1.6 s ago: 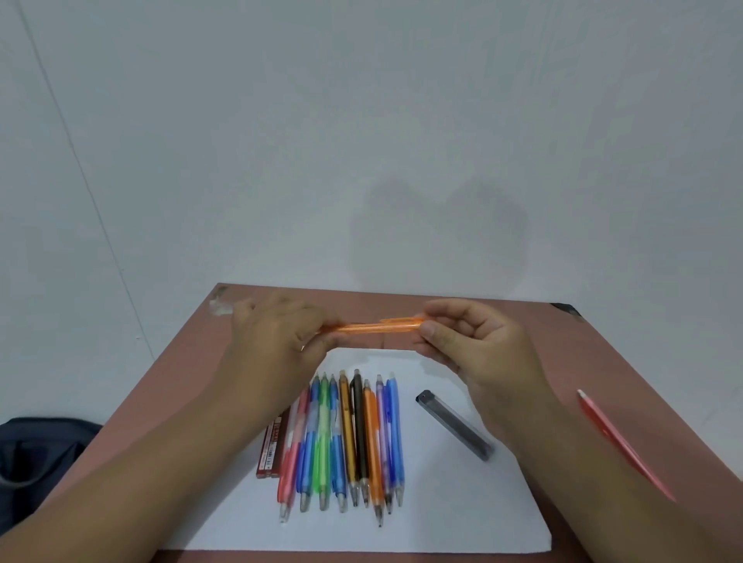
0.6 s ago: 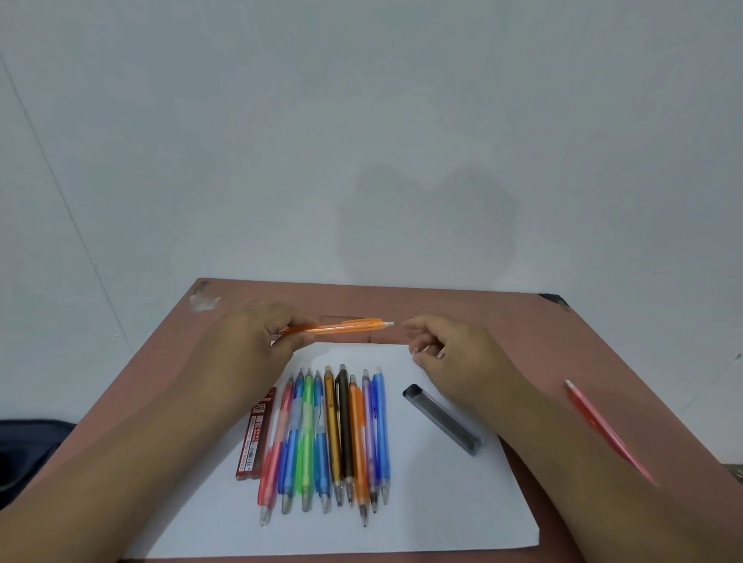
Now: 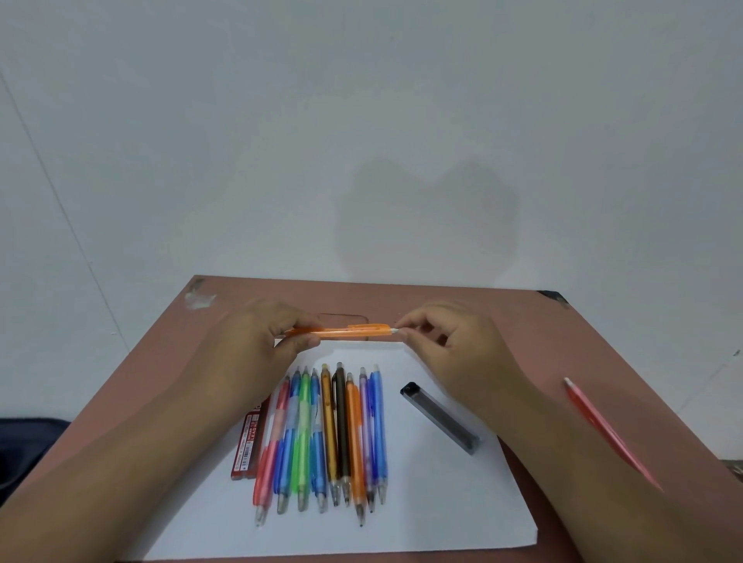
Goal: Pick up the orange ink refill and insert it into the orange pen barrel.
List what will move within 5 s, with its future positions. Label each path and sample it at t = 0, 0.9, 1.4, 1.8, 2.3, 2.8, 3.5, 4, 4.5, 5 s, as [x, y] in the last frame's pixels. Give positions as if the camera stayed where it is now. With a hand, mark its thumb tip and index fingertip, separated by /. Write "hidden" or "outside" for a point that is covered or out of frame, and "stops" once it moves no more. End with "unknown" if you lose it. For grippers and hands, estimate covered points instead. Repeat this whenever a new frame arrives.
orange mechanical pencil: [341, 333] [342, 334] [362, 324] [379, 331] [390, 341] [359, 347] stops
lead refill case with black cap: [439, 417] [439, 417] [439, 417] [439, 417] [439, 417] [425, 382] [392, 359] [406, 337] [398, 340] [397, 339]
tiny white pencil eraser: [397, 331] [426, 357] [427, 358] [427, 358] hidden hidden hidden hidden hidden hidden
left hand: [316, 332]/[324, 317] [320, 333]/[326, 318] [329, 327]/[340, 311] [324, 330]/[336, 326] [327, 337]/[335, 341] [353, 354]/[362, 332] [346, 340]/[368, 327] [354, 329]/[370, 343] [355, 338]/[376, 350] [355, 343]/[378, 353]
right hand: [401, 331]/[394, 331] [428, 348]/[425, 339] [415, 318]/[402, 306] [431, 322]/[418, 317] [420, 343]/[424, 333] [405, 369]/[410, 363] [382, 380]/[369, 352] [416, 341]/[389, 299] [425, 335]/[391, 299] [425, 333]/[392, 295]

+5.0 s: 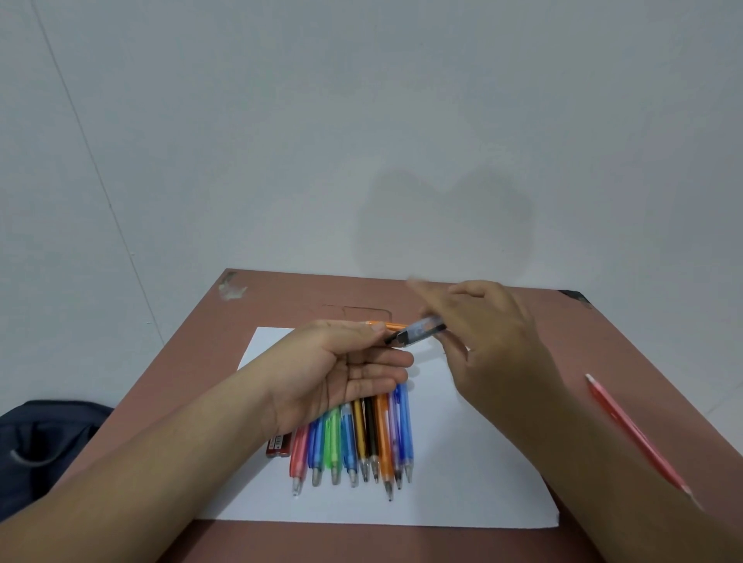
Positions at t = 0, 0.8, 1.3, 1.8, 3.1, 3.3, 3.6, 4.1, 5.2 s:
left hand: [384, 331]/[404, 342] [384, 334]/[403, 344] [384, 335]/[403, 345] [383, 331]/[404, 344] [377, 316]/[403, 344] [377, 317]/[402, 345] [377, 319]/[403, 344] [390, 339]/[395, 344] [381, 330]/[385, 335]

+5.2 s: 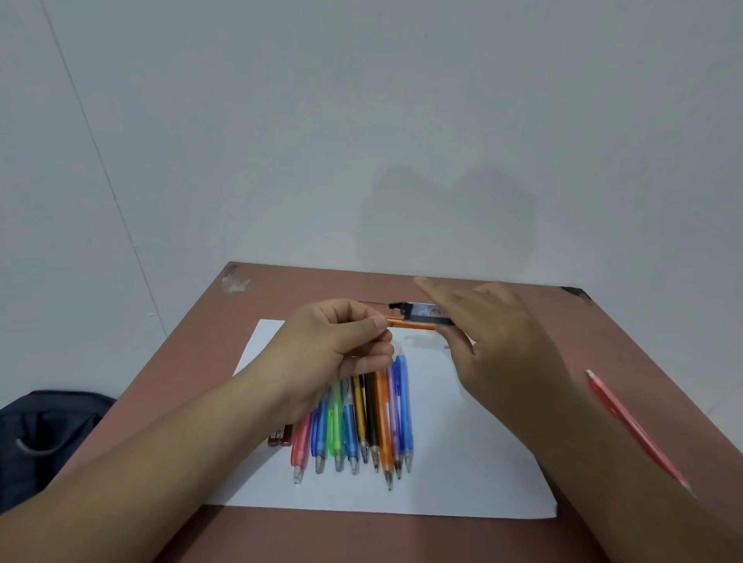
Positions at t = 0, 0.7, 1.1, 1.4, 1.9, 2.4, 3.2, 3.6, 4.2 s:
lead refill case with black cap: [433, 313] [440, 314] [444, 315] [445, 316] [426, 326] [434, 317] [444, 311] [469, 314] [462, 321]
thin pencil lead: hidden [387, 307] [383, 305] [364, 300] hidden hidden hidden hidden hidden
left hand: [383, 323]/[387, 328] [367, 306]/[371, 313] [353, 293]/[358, 303] [327, 282]/[336, 291] [380, 308]/[384, 316] [352, 285]/[359, 289] [350, 283]/[357, 282] [361, 294]/[369, 298] [383, 309]/[384, 293]
right hand: [445, 316]/[432, 275] [439, 330]/[433, 274] [440, 328]/[436, 271] [440, 328]/[438, 272] [414, 346]/[414, 283] [418, 335]/[434, 266] [428, 326]/[434, 280] [439, 307]/[430, 300] [436, 308]/[432, 324]

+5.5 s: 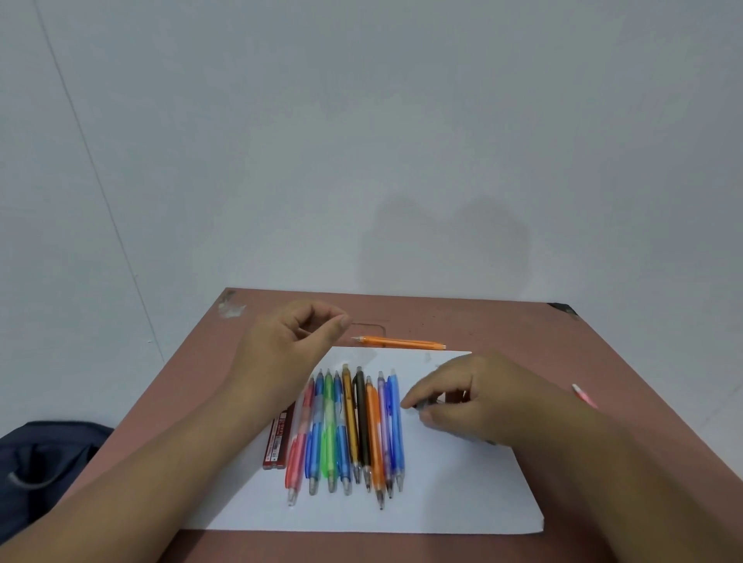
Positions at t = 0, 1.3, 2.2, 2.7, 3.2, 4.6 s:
orange mechanical pencil: [398, 342] [403, 343] [374, 339] [375, 341] [377, 342] [361, 334]
thin pencil lead: hidden [460, 302] [460, 316] [447, 316] [437, 320] hidden
left hand: [345, 316]/[345, 320] [395, 336]/[405, 332] [378, 355]/[387, 328] [377, 352]/[389, 328] [376, 356]/[389, 330] [359, 346]/[367, 327]
right hand: [416, 403]/[395, 401] [464, 316]/[461, 319] [438, 329]/[428, 323] [439, 331]/[427, 320] [425, 333]/[420, 321] [445, 363]/[442, 367]

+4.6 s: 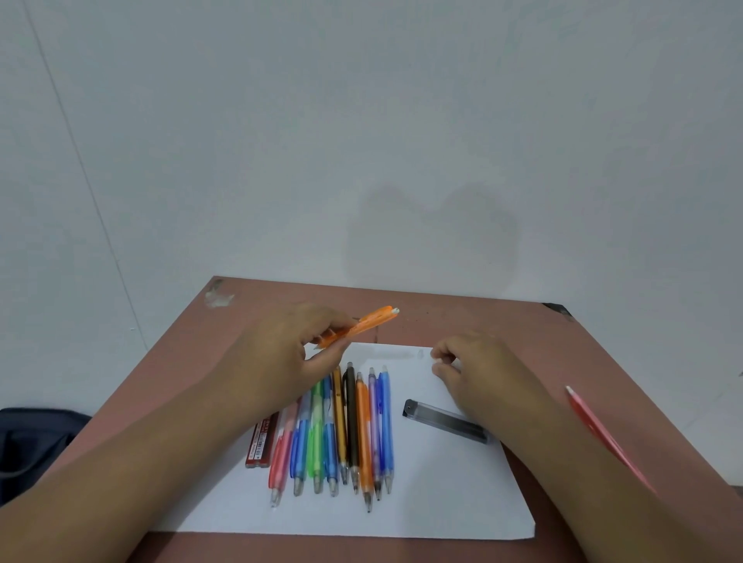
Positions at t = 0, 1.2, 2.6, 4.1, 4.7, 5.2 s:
orange mechanical pencil: [354, 329] [362, 337] [352, 329] [422, 327] [481, 323] [493, 330]
small clear pencil cap: [421, 353] hidden hidden [468, 299] [531, 289] [544, 295]
tiny white pencil eraser: [434, 361] [415, 329] [405, 321] hidden hidden hidden
left hand: [351, 342]/[360, 322] [350, 349]/[361, 328] [337, 335]/[348, 318] [389, 338]/[394, 334] [372, 304]/[438, 369] [381, 318]/[445, 375]
right hand: [439, 361]/[435, 365] [423, 332]/[414, 329] [424, 335]/[414, 330] [452, 294]/[430, 310] [529, 279]/[507, 295] [542, 291]/[533, 317]

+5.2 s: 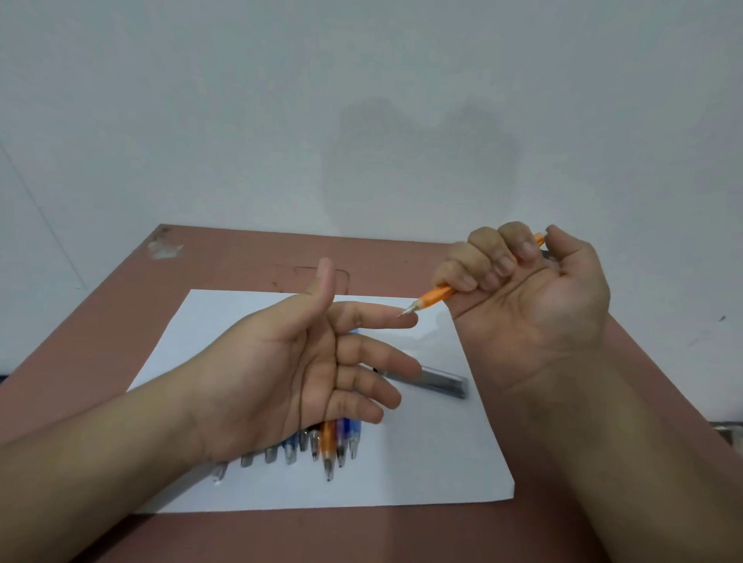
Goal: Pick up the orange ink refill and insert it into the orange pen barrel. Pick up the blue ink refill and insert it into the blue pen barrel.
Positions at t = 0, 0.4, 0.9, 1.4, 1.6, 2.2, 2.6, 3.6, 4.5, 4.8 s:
orange mechanical pencil: [476, 274] [478, 274] [478, 274] [482, 271] [483, 270] [478, 273] [466, 278] [498, 286] [588, 392] [591, 398]
small clear pencil cap: [537, 231] [550, 237] [553, 237] [556, 236] [555, 237] hidden hidden [504, 207] [549, 312] [561, 340]
left hand: [337, 259]/[418, 326] [334, 258]/[416, 325] [330, 256]/[417, 322] [326, 251]/[412, 319] [324, 250]/[410, 317] [383, 330]/[401, 319] [379, 328]/[396, 322] [452, 341]/[470, 324] [595, 429]/[565, 396] [549, 405]/[540, 356]
right hand: [535, 227]/[524, 256] [542, 229]/[523, 261] [538, 233]/[524, 260] [547, 230]/[530, 259] [546, 232]/[530, 259] [532, 236]/[524, 262] [522, 238]/[514, 267] [499, 268]/[487, 279] [594, 376]/[578, 385] [590, 361]/[574, 367]

